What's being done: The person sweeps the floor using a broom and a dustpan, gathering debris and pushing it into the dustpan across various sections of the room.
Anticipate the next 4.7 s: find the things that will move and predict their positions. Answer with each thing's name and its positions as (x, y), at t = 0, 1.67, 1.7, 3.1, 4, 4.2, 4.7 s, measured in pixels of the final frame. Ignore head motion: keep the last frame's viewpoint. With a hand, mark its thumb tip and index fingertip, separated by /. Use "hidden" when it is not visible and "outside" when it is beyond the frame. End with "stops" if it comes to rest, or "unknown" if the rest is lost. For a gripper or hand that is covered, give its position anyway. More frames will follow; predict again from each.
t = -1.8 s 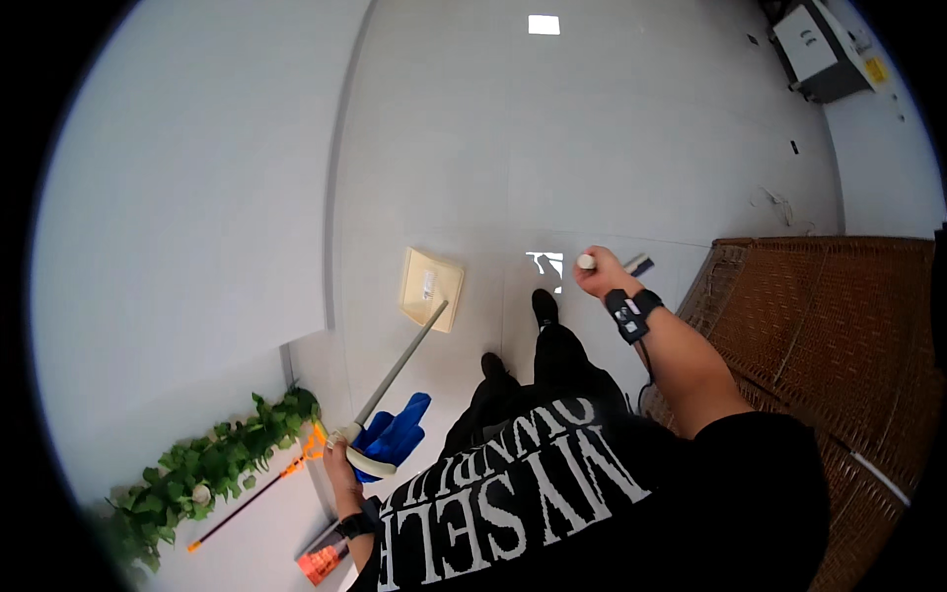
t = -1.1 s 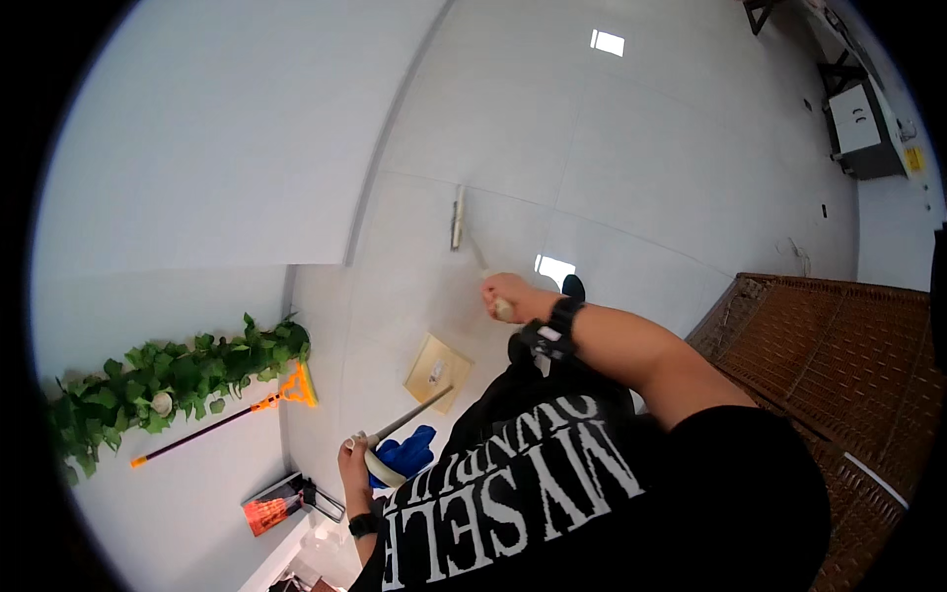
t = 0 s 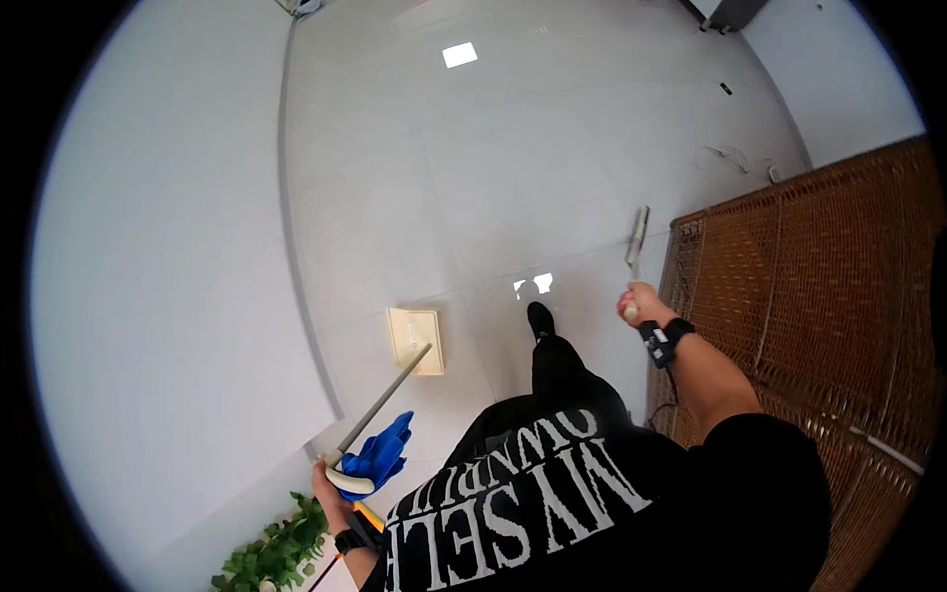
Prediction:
cream long-handled broom: (635, 262) (667, 204) (660, 195) (726, 171) (763, 79) (774, 99) (790, 161)
cream long-handled dustpan: (419, 351) (435, 250) (438, 246) (515, 113) (580, 49) (607, 47) (644, 50)
blue rubber gloves: (377, 456) (375, 370) (378, 366) (391, 177) (514, 40) (546, 38) (575, 24)
left hand: (321, 460)/(331, 456) (309, 354)/(321, 353) (309, 351)/(321, 352) (349, 125)/(354, 138) outside/(479, 11) outside outside
right hand: (623, 286)/(625, 291) (653, 231)/(662, 239) (641, 225)/(649, 231) (701, 188)/(703, 191) (762, 108)/(760, 112) (773, 119)/(770, 122) (790, 175)/(787, 183)

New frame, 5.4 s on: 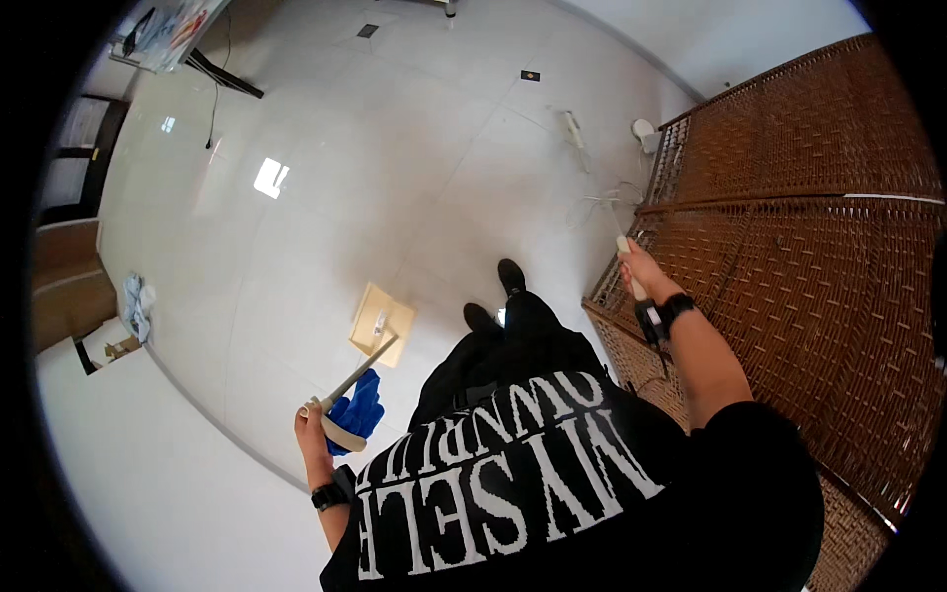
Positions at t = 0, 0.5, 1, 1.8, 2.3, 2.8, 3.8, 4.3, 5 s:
cream long-handled broom: (605, 207) (550, 221) (632, 107) (444, 186) (470, 219) (573, 177) (611, 30) (452, 42) (428, 18)
cream long-handled dustpan: (383, 334) (390, 326) (402, 258) (368, 275) (358, 321) (417, 308) (459, 131) (437, 156) (398, 170)
blue rubber gloves: (357, 410) (361, 410) (364, 381) (341, 393) (350, 414) (376, 399) (435, 266) (472, 242) (464, 225)
small black card: (530, 75) (530, 75) (530, 75) (374, 204) (349, 279) stops
left hand: (314, 404)/(320, 401) (316, 397)/(320, 395) (305, 378)/(313, 378) (303, 381)/(311, 383) (317, 402)/(319, 401) (340, 386)/(341, 385) (368, 278)/(374, 286) (430, 267)/(428, 276) (432, 242)/(434, 254)
right hand: (617, 258)/(622, 244) (610, 280)/(605, 262) (637, 125)/(638, 133) (541, 190)/(537, 189) (546, 250)/(541, 236) (628, 243)/(624, 231) (613, 43)/(617, 45) (481, 66)/(478, 64) (466, 14)/(466, 19)

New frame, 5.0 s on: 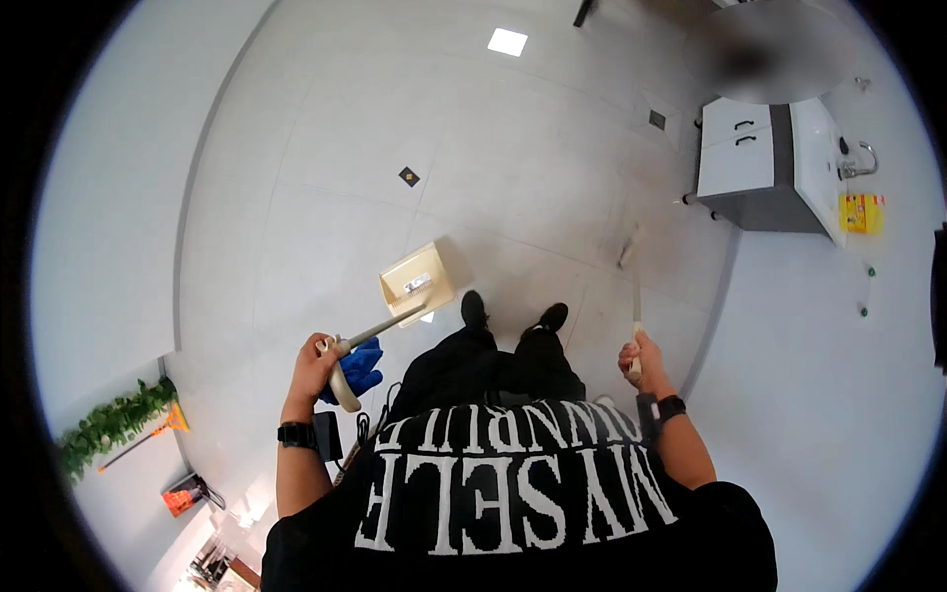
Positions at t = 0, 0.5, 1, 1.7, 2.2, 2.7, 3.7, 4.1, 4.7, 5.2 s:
cream long-handled broom: (636, 289) (432, 216) (507, 228) (485, 212) (670, 230) (472, 155) (577, 114) (475, 42) (502, 9) (331, 58)
cream long-handled dustpan: (417, 295) (387, 291) (380, 296) (399, 288) (417, 266) (450, 212) (452, 133) (417, 92) (372, 96) (353, 176)
blue rubber gloves: (357, 369) (345, 372) (351, 369) (352, 370) (358, 355) (377, 298) (371, 195) (360, 157) (385, 165) (376, 228)
left hand: (338, 347)/(335, 343) (329, 355)/(325, 356) (336, 352)/(331, 354) (323, 352)/(321, 353) (320, 337)/(321, 338) (322, 277)/(325, 281) (330, 170)/(331, 181) (310, 141)/(313, 158) (307, 180)/(319, 197) (329, 257)/(336, 267)
right hand: (634, 332)/(629, 331) (478, 247)/(477, 258) (533, 262)/(529, 261) (532, 262)/(529, 250) (663, 246)/(665, 254) (518, 185)/(507, 186) (592, 148)/(591, 155) (533, 55)/(527, 62) (507, 20)/(508, 22) (369, 48)/(370, 50)

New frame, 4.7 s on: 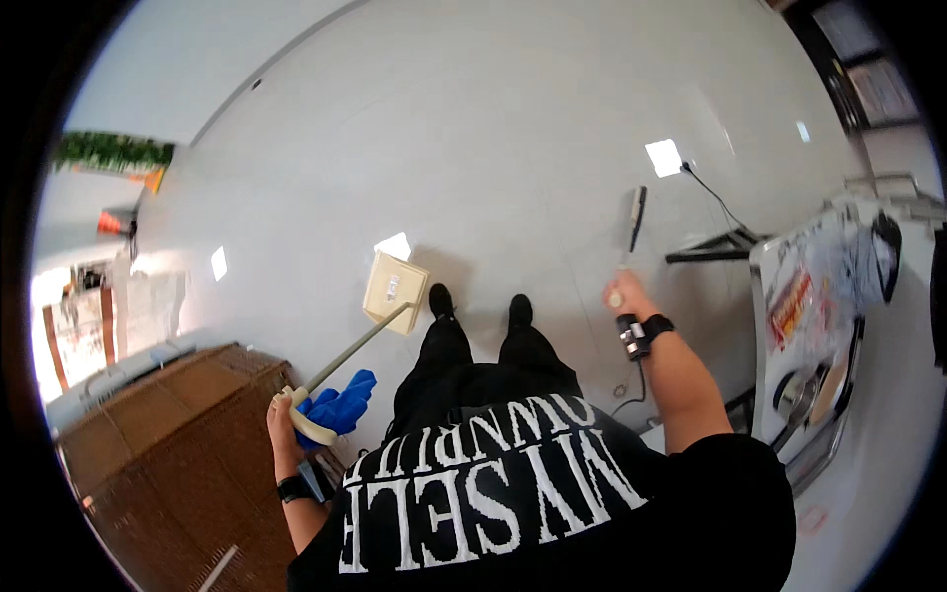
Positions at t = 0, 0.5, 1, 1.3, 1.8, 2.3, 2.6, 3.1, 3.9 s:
cream long-handled broom: (626, 256) (434, 170) (405, 222) (319, 169) (315, 228) (302, 108) (292, 112) (280, 138) (402, 96)
cream long-handled dustpan: (397, 300) (371, 328) (358, 323) (347, 315) (340, 315) (325, 297) (319, 287) (307, 256) (299, 228)
blue rubber gloves: (337, 408) (332, 388) (307, 383) (312, 396) (319, 386) (309, 367) (294, 349) (258, 306) (250, 273)
left hand: (285, 398)/(293, 393) (295, 384)/(299, 381) (286, 380)/(290, 380) (289, 395)/(293, 395) (287, 398)/(295, 396) (269, 386)/(279, 386) (258, 366)/(269, 366) (236, 308)/(243, 313) (235, 261)/(238, 273)
right hand: (614, 273)/(613, 275) (467, 199)/(466, 202) (419, 229)/(421, 237) (342, 179)/(343, 187) (343, 212)/(348, 213) (322, 92)/(322, 93) (316, 108)/(317, 107) (300, 120)/(301, 125) (418, 117)/(425, 122)

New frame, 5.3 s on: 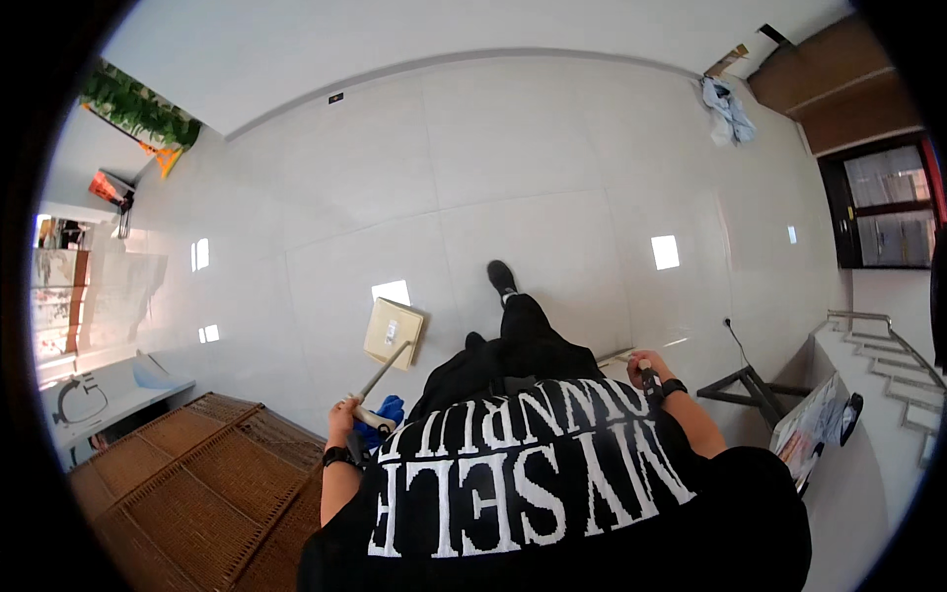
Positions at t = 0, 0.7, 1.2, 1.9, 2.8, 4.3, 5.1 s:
cream long-handled broom: (616, 355) (493, 150) (371, 142) (421, 204) (631, 281) (690, 205) (757, 232)
cream long-handled dustpan: (397, 340) (386, 324) stops
blue rubber gloves: (382, 420) (383, 402) (428, 420) (479, 438) hidden (502, 224) (571, 147)
left hand: (355, 398)/(358, 405) (363, 395)/(357, 411) (471, 465)/(476, 474) (466, 478)/(472, 482) (406, 423)/(405, 426) (480, 218)/(477, 221) (564, 132)/(557, 135)
right hand: (634, 351)/(640, 356) (479, 171)/(486, 165) (393, 158)/(399, 155) (438, 231)/(445, 226) (617, 320)/(618, 322) (692, 226)/(692, 230) (757, 264)/(754, 266)

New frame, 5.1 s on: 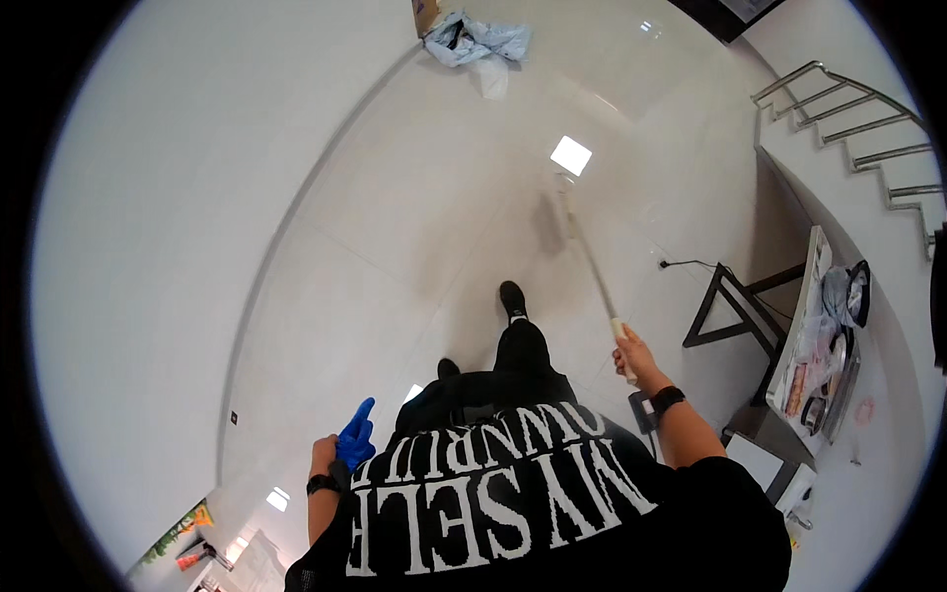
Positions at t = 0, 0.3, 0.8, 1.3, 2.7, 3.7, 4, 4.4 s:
cream long-handled broom: (595, 272) (672, 232) (560, 190) (445, 250) (684, 207) (660, 80) (669, 78) (616, 14)
blue rubber gloves: (355, 438) (379, 427) (419, 462) (417, 483) (405, 325) (467, 152) (453, 93) (520, 130)
left hand: (338, 444)/(339, 447) (353, 441)/(352, 442) (400, 484)/(398, 484) (406, 497)/(401, 496) (383, 342)/(379, 343) (443, 148)/(440, 150) (441, 92)/(440, 101) (516, 127)/(510, 133)
right hand: (618, 338)/(620, 323) (672, 254)/(668, 262) (553, 221)/(557, 225) (501, 268)/(494, 270) (680, 237)/(676, 241) (680, 107)/(676, 113) (668, 84)/(672, 85) (614, 14)/(618, 13)

